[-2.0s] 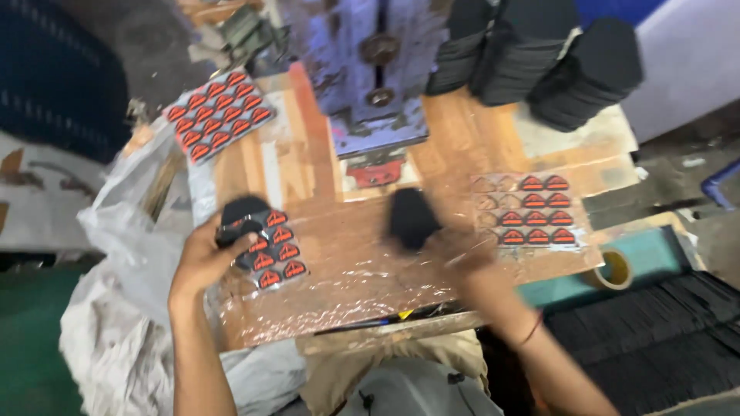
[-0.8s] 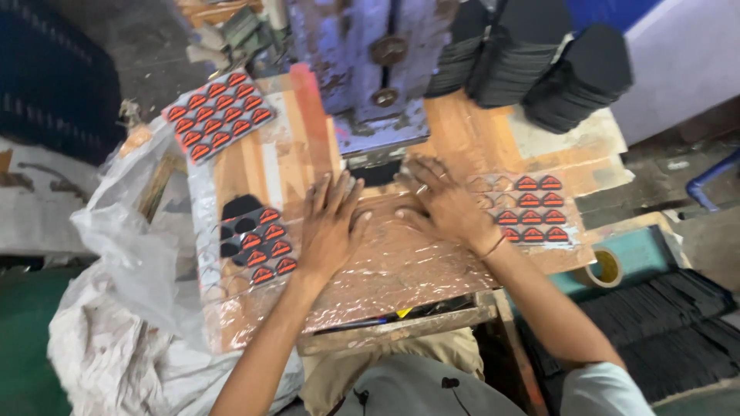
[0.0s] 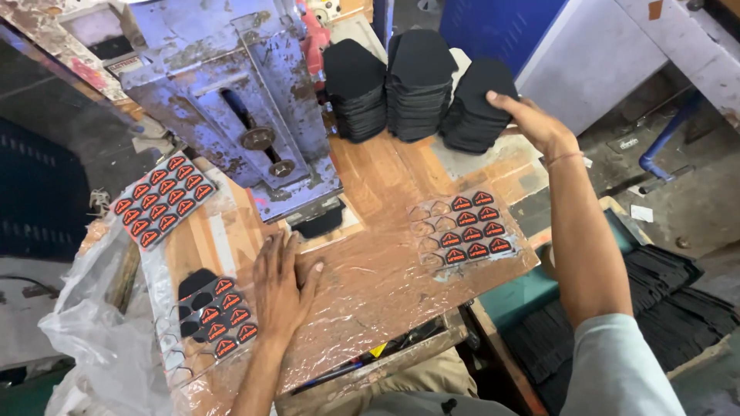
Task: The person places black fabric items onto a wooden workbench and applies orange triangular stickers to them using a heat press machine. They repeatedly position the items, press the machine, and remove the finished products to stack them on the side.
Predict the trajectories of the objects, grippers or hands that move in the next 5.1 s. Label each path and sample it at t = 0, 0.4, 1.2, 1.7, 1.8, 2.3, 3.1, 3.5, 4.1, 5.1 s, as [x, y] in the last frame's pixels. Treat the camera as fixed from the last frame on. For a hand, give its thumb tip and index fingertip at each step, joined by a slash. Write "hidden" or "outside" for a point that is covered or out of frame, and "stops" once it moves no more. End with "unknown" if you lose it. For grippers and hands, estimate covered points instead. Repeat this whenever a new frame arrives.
clear sheet of orange stickers: [212, 327] [212, 327] [212, 327] [212, 327] [212, 327] [212, 327] [212, 327] [212, 327] [312, 333] [407, 236]
clear sheet of orange stickers: [460, 231] [460, 231] [474, 238] [376, 259] [328, 275] [324, 221] stops
black fabric piece: [205, 300] [205, 300] [205, 300] [205, 300] [205, 300] [205, 300] [205, 300] [205, 300] [287, 315] [232, 276]
stack of black fabric pieces: [479, 104] [471, 125] [454, 132] stops
left hand: [319, 267]/[292, 234] [319, 266]/[292, 233] [329, 272]/[308, 235] [322, 276]/[301, 238] [322, 280]/[303, 239] [315, 269]/[299, 238] [316, 267]/[300, 236] [287, 279]/[258, 250] [288, 326]/[260, 301] [264, 301]/[261, 280]
right hand: [494, 93]/[498, 99] [485, 123]/[492, 121] [517, 238]/[528, 233] [418, 258]/[419, 237] [380, 261]/[376, 237] [360, 203]/[363, 175] [355, 204]/[356, 175] [371, 223]/[372, 193] [336, 310]/[333, 294] [452, 225]/[457, 207]

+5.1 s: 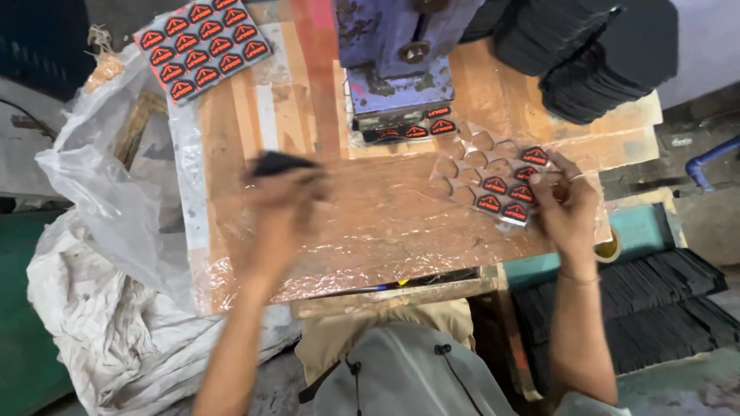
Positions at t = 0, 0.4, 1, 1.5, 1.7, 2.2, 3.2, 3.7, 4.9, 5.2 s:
clear sheet of orange stickers: [490, 179] [503, 191] [534, 198] [534, 198] [534, 198] [534, 198] [479, 228] [387, 135] [385, 128] [381, 140]
clear sheet of orange stickers: [407, 128] [407, 128] [378, 158] [213, 208] [213, 208] [213, 208] [213, 208] [213, 208] [213, 208] [192, 217]
black fabric piece: [393, 134] [393, 134] [352, 148] [206, 202] [206, 202] [206, 202] [206, 202] [206, 202] [206, 202] [174, 215]
black fabric piece: hidden hidden hidden [386, 151] [388, 134] stops
left hand: [314, 205]/[317, 181] [311, 168]/[275, 122] [347, 163]/[322, 123] [305, 182]/[262, 136] [375, 174]/[359, 127] [377, 175]/[364, 135] [375, 185]/[369, 147] [376, 183]/[368, 144] [368, 181]/[358, 138] [202, 222]/[174, 206]
right hand: [537, 181]/[548, 164] [543, 184]/[558, 163] [644, 124]/[659, 107] [392, 221]/[403, 165] [393, 191]/[404, 135] [397, 189]/[406, 140] [521, 237]/[516, 217] [425, 129]/[424, 107] [427, 138]/[430, 114] [458, 193]/[460, 181]

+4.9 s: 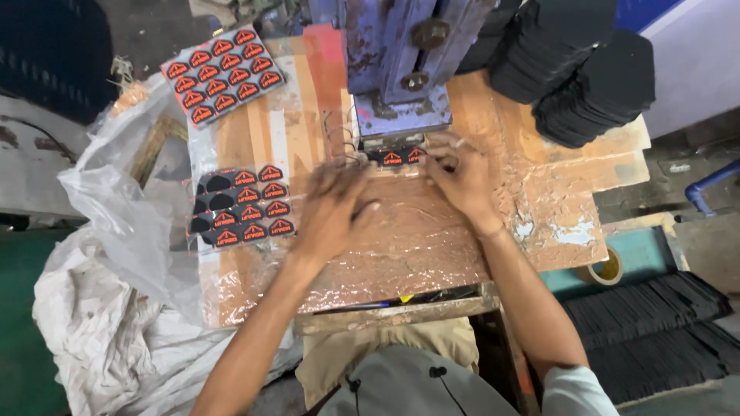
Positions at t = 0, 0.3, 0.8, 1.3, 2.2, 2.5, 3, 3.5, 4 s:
clear sheet of orange stickers: [387, 155] [384, 165] [384, 165] [384, 165] [384, 165] [395, 164] [297, 209] [244, 234] [244, 234]
clear sheet of orange stickers: [240, 208] [208, 237] [359, 244] [424, 278] [511, 218] [537, 221] stops
black fabric piece: [229, 207] [191, 235] [341, 241] [344, 242] hidden hidden hidden hidden hidden
black fabric piece: [393, 157] [393, 157] [393, 157] [393, 157] [393, 157] [388, 168] [293, 206] [244, 229] [244, 229]
black fabric piece: hidden hidden hidden hidden hidden hidden [611, 95] [387, 179] [391, 163]
left hand: [372, 204]/[362, 164] [213, 243]/[186, 228] [357, 241]/[335, 208] [361, 249]/[320, 177] [349, 184]/[316, 139] [383, 165]/[344, 109] [297, 228]/[256, 180] [334, 221]/[301, 175] [386, 207]/[373, 165]
right hand: [427, 163]/[430, 142] [457, 215]/[459, 203] [388, 232]/[387, 226] [458, 255]/[462, 249] [544, 210]/[558, 194] [609, 185]/[650, 158] [608, 136]/[621, 122] [397, 251]/[405, 198] [406, 199]/[409, 159]

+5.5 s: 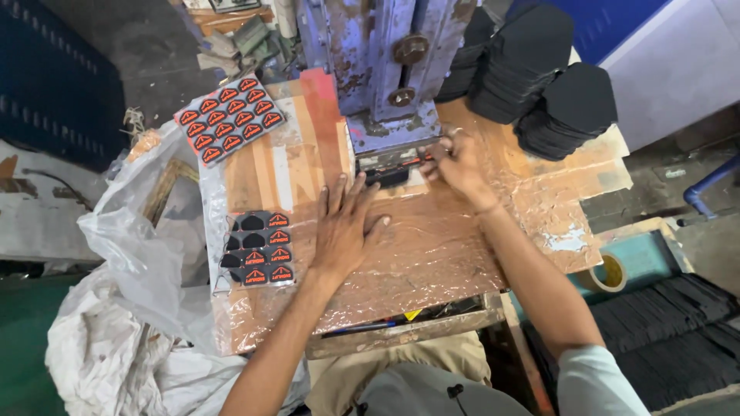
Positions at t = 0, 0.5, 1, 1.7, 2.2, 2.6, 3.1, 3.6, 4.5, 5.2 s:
clear sheet of orange stickers: [254, 250] [254, 250] [254, 250] [231, 295] [361, 244] [425, 231] [484, 219] [526, 224] stops
clear sheet of orange stickers: [405, 159] [396, 160] [398, 162] [399, 163] [399, 163] [399, 163] [399, 163] [398, 163] [249, 236] [247, 238]
black fabric piece: [254, 245] [254, 245] [254, 245] [210, 292] [352, 236] [359, 236] [137, 247] hidden hidden hidden
black fabric piece: [390, 177] [390, 177] [390, 177] [390, 177] [390, 177] [390, 177] [390, 177] [385, 180] [233, 252] [234, 254]
black fabric piece: hidden hidden hidden hidden hidden hidden hidden hidden [409, 222] [387, 175]
left hand: [387, 219]/[374, 181] [385, 213]/[363, 174] [385, 215]/[363, 176] [246, 295]/[221, 282] [343, 215]/[342, 207] [384, 230]/[378, 226] [225, 214]/[201, 189] [382, 175]/[346, 125] [245, 260]/[183, 224] [387, 219]/[371, 180]
right hand: [430, 148]/[426, 147] [426, 146]/[422, 138] [427, 149]/[421, 137] [426, 267]/[421, 236] [386, 224]/[377, 217] [456, 300]/[448, 292] [522, 212]/[533, 195] [582, 194]/[613, 175] [445, 271]/[441, 252] [404, 205]/[406, 175]

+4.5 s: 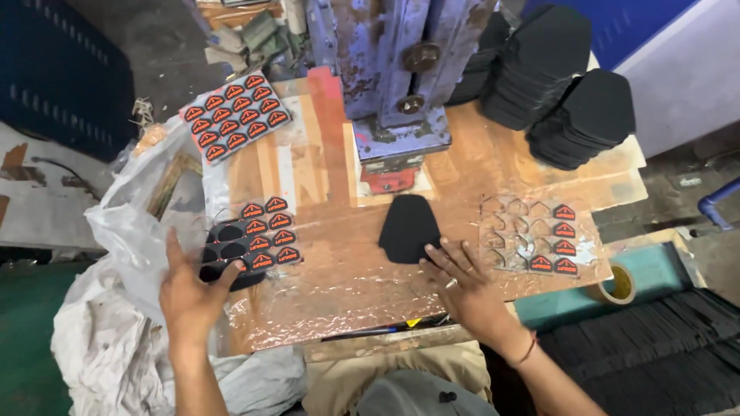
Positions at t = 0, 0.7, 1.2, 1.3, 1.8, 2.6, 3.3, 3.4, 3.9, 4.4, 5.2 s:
clear sheet of orange stickers: [531, 236] [531, 236] [531, 236] [531, 236] [468, 224] [370, 166] [371, 166] [374, 168] [356, 169] stops
clear sheet of orange stickers: [249, 240] [247, 243] [247, 243] [247, 243] [247, 243] [247, 243] [247, 243] [247, 243] [222, 278] [361, 325] [485, 212]
black fabric piece: [232, 257] [233, 259] [233, 259] [233, 259] [233, 259] [233, 259] [233, 259] [233, 259] [206, 298] [341, 243] [431, 258]
black fabric piece: [409, 229] [388, 181] stops
left hand: [244, 265]/[182, 228] [387, 225]/[372, 185] [388, 224]/[371, 186] [386, 224]/[370, 184] [387, 227]/[373, 187] [389, 224]/[364, 179] [390, 222]/[364, 178] [383, 227]/[361, 185] [226, 307]/[207, 294] [354, 256]/[332, 229] [437, 295]/[418, 231]
right hand: [445, 278]/[441, 259] [404, 211]/[407, 181] [426, 219]/[436, 202] [485, 231]/[530, 201] [491, 228]/[483, 225] [420, 158]/[422, 162] [421, 158]/[429, 162] [426, 162]/[433, 166] [423, 270]/[418, 239] [392, 259]/[389, 246] [510, 220]/[520, 217]

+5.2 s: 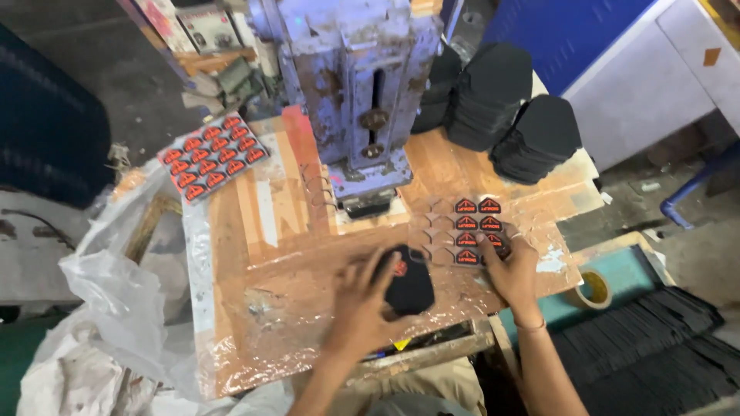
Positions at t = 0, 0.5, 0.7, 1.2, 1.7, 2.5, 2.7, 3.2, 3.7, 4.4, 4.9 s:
clear sheet of orange stickers: [335, 199] [335, 199] [335, 199] [354, 195] [263, 259] [228, 277] stops
clear sheet of orange stickers: [458, 231] [466, 239] [467, 237] [504, 243] [504, 243] [504, 243] [504, 243] [510, 268] [363, 236] [362, 233] [361, 228]
black fabric piece: [406, 282] [246, 304] hidden hidden hidden hidden hidden hidden hidden hidden hidden
black fabric piece: [369, 209] [369, 209] [369, 209] [365, 204] [266, 267] [238, 285] stops
black fabric piece: hidden hidden hidden hidden [470, 185] [361, 213] stops
left hand: [416, 318]/[393, 256] [246, 304]/[228, 294] [161, 286]/[126, 274] [369, 208]/[334, 160] [280, 290]/[227, 237] [356, 253]/[342, 218] [358, 253]/[344, 220] [356, 258]/[342, 223] [345, 263]/[345, 229] [339, 255]/[341, 220] [340, 252]/[340, 217]
right hand: [481, 238]/[491, 234] [494, 239]/[499, 230] [496, 239]/[500, 228] [554, 171]/[572, 142] [496, 241]/[492, 228] [377, 247]/[377, 208] [379, 242]/[379, 211] [549, 268]/[550, 257] [396, 225]/[393, 196] [395, 219]/[395, 192] [395, 218]/[394, 190]

